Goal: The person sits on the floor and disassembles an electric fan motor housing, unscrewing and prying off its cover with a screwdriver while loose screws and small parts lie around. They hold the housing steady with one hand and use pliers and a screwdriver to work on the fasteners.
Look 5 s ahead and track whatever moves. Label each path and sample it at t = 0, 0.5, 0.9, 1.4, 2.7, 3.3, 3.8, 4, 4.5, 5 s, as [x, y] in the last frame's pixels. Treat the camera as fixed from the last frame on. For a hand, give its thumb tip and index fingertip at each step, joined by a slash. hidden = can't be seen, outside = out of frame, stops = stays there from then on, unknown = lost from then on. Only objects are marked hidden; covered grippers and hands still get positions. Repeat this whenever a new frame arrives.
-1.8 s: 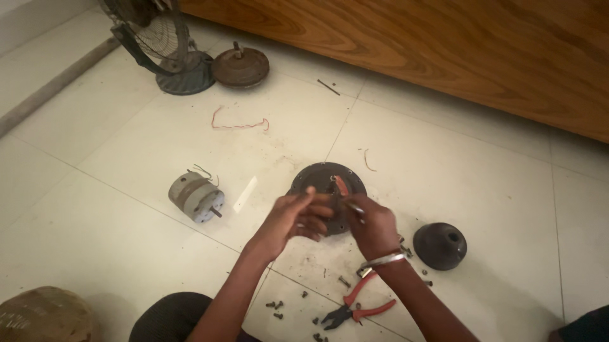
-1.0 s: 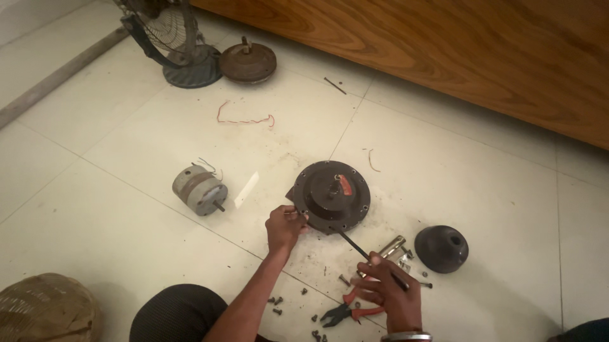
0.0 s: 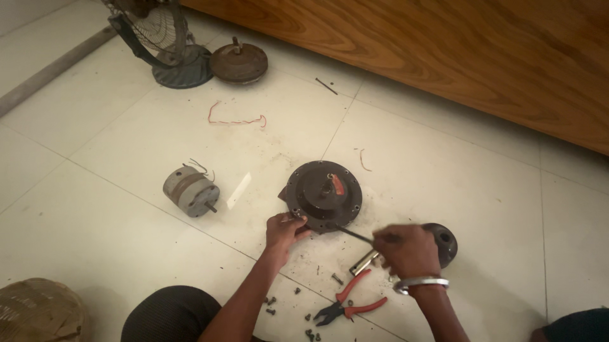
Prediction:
long black screwdriver: [371, 241] [357, 274] [356, 269] [350, 271] [344, 271] [346, 269] [348, 271] [353, 268] [355, 270] [349, 271]
left hand: [304, 217]/[303, 216] [303, 217]/[302, 217] [302, 218]/[301, 217] [302, 218]/[303, 214] [325, 192]/[316, 172] [328, 187]/[321, 172] [330, 188]/[324, 173] stops
right hand: [377, 241]/[375, 238] [364, 287]/[369, 290] [362, 283]/[367, 287] [356, 291]/[360, 286] [351, 290]/[345, 281] [350, 294]/[348, 278] [356, 297]/[350, 278] [361, 290]/[350, 277] [361, 290]/[351, 277] [356, 295]/[353, 278]

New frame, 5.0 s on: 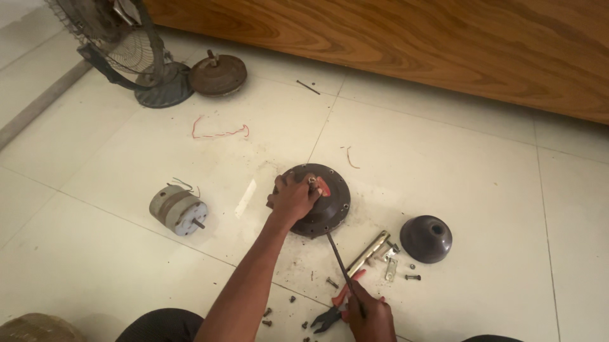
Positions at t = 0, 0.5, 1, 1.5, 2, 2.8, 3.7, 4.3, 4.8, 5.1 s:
dark round fan motor housing: [313, 199] [311, 199] [309, 198] [309, 197] [310, 196] [309, 193] [311, 189] [314, 185] [315, 180] [317, 179]
long black screwdriver: [344, 273] [342, 274] [342, 269] [344, 269] [342, 271] [323, 276] [332, 275] [331, 257] [334, 258] [341, 258]
left hand: [320, 193]/[313, 177] [318, 192]/[308, 178] [316, 192]/[306, 179] [319, 197]/[283, 174] [320, 191]/[273, 185] [318, 188]/[295, 164] [320, 181]/[292, 161] [323, 177]/[295, 153] [325, 172]/[300, 150] [328, 170]/[301, 150]
right hand: [352, 296]/[349, 279] [349, 296]/[345, 281] [348, 294]/[346, 278] [348, 296]/[348, 277] [349, 295]/[348, 277] [329, 299]/[330, 278] [337, 296]/[336, 280] [330, 271]/[335, 273] [340, 280]/[337, 277] [347, 277]/[339, 271]

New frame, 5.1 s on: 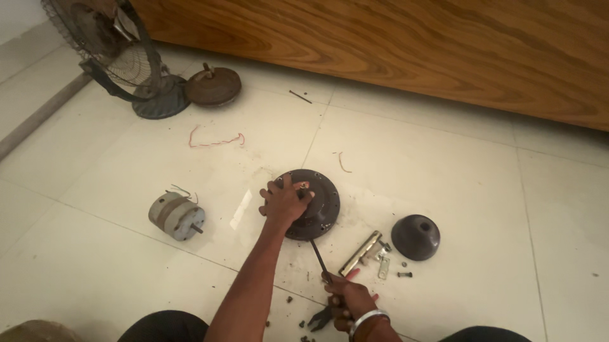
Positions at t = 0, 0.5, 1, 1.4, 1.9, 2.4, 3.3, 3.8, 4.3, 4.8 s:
long black screwdriver: [325, 272] [323, 274] [320, 277] [321, 278] [319, 274] [330, 267] [345, 271] [329, 282] stops
left hand: [313, 196]/[290, 179] [315, 198]/[291, 178] [313, 197]/[288, 178] [313, 196]/[286, 178] [314, 200]/[289, 181] [310, 197]/[282, 188] [309, 200]/[266, 194] [306, 205]/[277, 205] [311, 204]/[278, 196] [309, 204]/[267, 200]
right hand: [331, 288]/[324, 282] [321, 292]/[319, 280] [318, 296]/[318, 284] [320, 293]/[323, 277] [318, 293]/[321, 286] [327, 284]/[331, 266] [351, 294]/[348, 271] [336, 304]/[333, 287] [338, 308]/[336, 291] [332, 305]/[335, 291]

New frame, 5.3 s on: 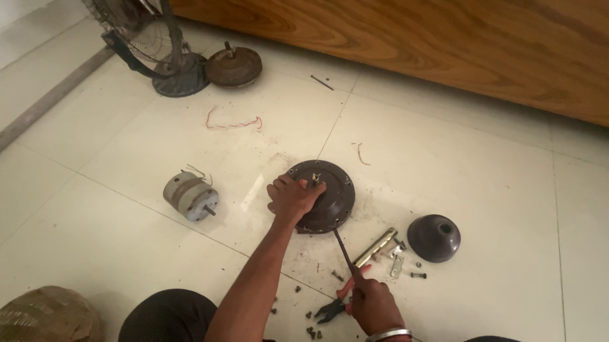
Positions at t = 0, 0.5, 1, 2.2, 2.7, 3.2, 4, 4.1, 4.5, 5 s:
long black screwdriver: [350, 265] [350, 267] [347, 266] [357, 263] [339, 264] [337, 265] [338, 272] [340, 272] [353, 263] [352, 267]
left hand: [324, 187]/[281, 180] [326, 188]/[281, 181] [323, 188]/[281, 183] [326, 189]/[313, 169] [323, 189]/[309, 170] [321, 192]/[305, 172] [321, 192]/[305, 172] [322, 193]/[305, 171] [320, 194]/[300, 174] [322, 195]/[297, 174]
right hand: [357, 291]/[348, 274] [357, 290]/[343, 279] [350, 288]/[342, 268] [358, 290]/[356, 256] [341, 272]/[338, 269] [340, 285]/[340, 260] [338, 287]/[334, 282] [342, 286]/[339, 281] [350, 292]/[362, 266] [351, 283]/[346, 269]

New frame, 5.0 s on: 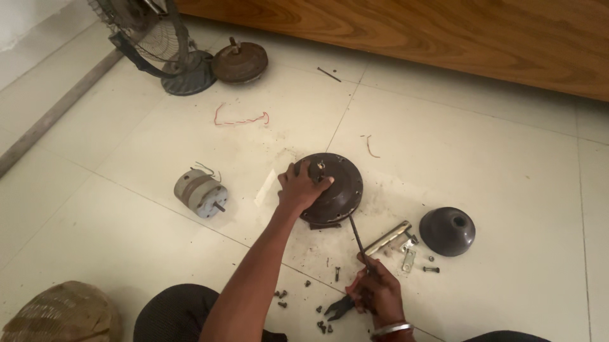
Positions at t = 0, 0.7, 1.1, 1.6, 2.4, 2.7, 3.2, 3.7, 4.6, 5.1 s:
left hand: [332, 183]/[307, 163] [329, 184]/[313, 159] [329, 185]/[312, 157] [330, 183]/[315, 156] [329, 185]/[312, 158] [330, 183]/[314, 156] [330, 181]/[313, 154] [329, 183]/[314, 156] [329, 181]/[315, 157] [333, 179]/[316, 150]
right hand: [364, 271]/[358, 257] [363, 274]/[361, 248] [359, 257]/[361, 260] [350, 264]/[349, 249] [365, 268]/[358, 255] [366, 265]/[356, 255] [359, 271]/[355, 252] [361, 272]/[361, 248] [352, 275]/[363, 251] [354, 261]/[351, 266]

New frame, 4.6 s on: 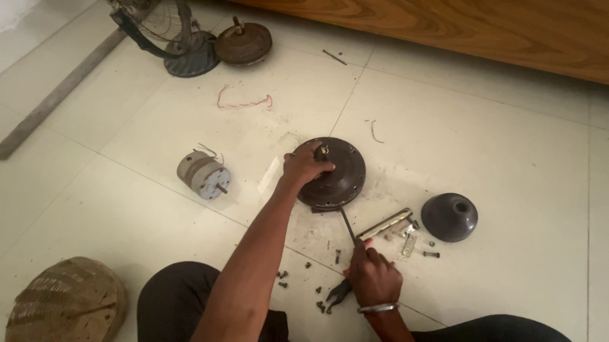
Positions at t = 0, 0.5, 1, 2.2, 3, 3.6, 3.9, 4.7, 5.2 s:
long black screwdriver: [355, 241] [356, 239] [361, 232] [355, 231] [349, 240] [342, 251] [345, 253] [347, 253] [349, 250]
left hand: [332, 169]/[318, 144] [336, 167]/[319, 137] [336, 159]/[328, 141] [332, 164]/[326, 150] [331, 169]/[326, 152] [330, 175]/[306, 145] [329, 177]/[311, 158] [331, 177]/[304, 146] [334, 190]/[304, 152]
right hand: [351, 263]/[363, 240] [354, 249]/[351, 254] [371, 237]/[355, 238] [355, 242]/[344, 246] [347, 250]/[344, 245] [342, 259]/[335, 260] [344, 261]/[343, 257] [348, 276]/[349, 251] [349, 271]/[353, 253]

